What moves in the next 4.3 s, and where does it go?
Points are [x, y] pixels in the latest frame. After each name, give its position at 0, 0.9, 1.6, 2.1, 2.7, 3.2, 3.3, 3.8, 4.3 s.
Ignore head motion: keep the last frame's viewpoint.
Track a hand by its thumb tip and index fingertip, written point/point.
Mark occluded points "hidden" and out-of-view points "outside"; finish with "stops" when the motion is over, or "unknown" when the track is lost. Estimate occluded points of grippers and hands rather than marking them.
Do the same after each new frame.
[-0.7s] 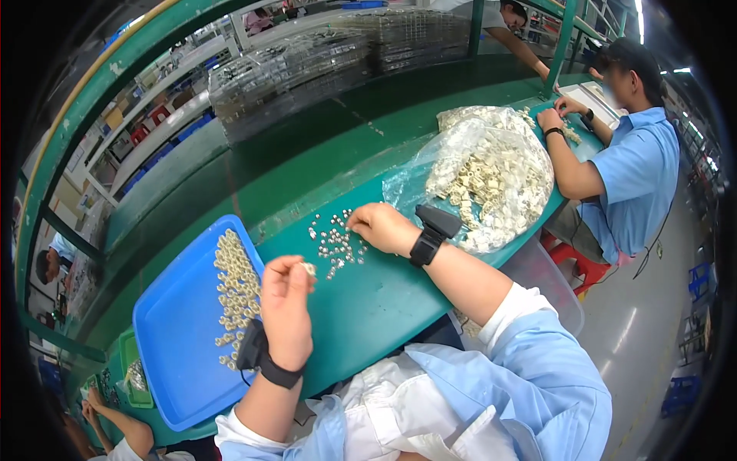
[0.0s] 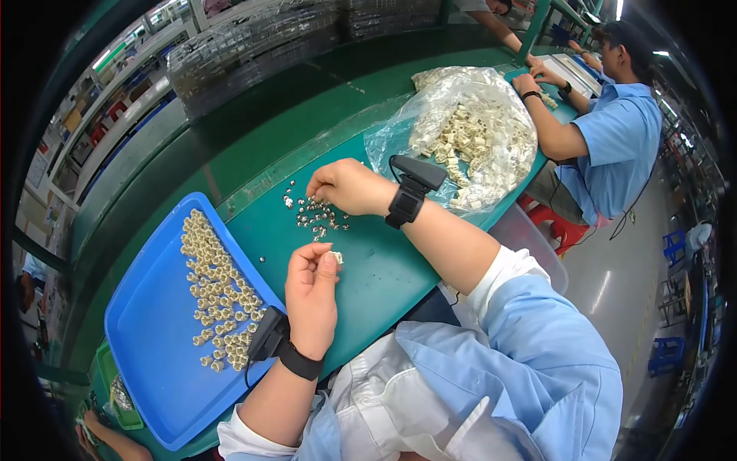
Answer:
cream plastic socket: [336, 258] [306, 252] [302, 250] [304, 253] [296, 251] stops
small shiny metal cap: hidden [314, 206] [311, 234] [307, 240] [301, 248] [301, 246] [305, 247] hidden hidden
left hand: [324, 252]/[327, 244] [293, 254]/[300, 243] [287, 251]/[297, 241] [289, 251]/[298, 243] [285, 253]/[287, 242] [285, 251]/[286, 240] [285, 254]/[289, 242] [290, 257]/[290, 245] [292, 258]/[287, 247]
right hand: [321, 194]/[313, 192] [319, 200]/[310, 202] [314, 230]/[306, 229] [311, 245]/[305, 241] [304, 245]/[305, 241] [309, 238]/[308, 233] [312, 244]/[311, 239] [306, 248]/[309, 244] [302, 244]/[302, 241]

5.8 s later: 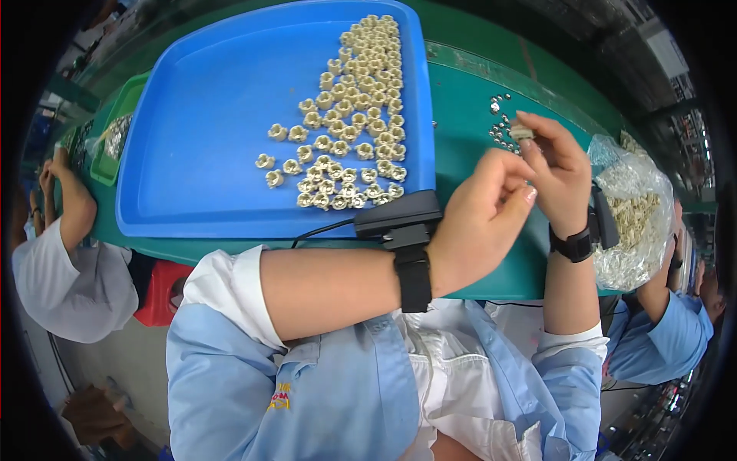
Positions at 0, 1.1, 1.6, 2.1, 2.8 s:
cream plastic socket: hidden hidden hidden [609, 201] [519, 195]
left hand: [531, 198]/[530, 178] [521, 194]/[517, 167] [508, 210]/[512, 199] [523, 206]/[524, 203] [524, 178]/[527, 178]
right hand: [524, 143]/[525, 115] [397, 69]/[389, 56] [598, 222]/[604, 217] [607, 205]/[611, 195] [542, 194]/[542, 175]

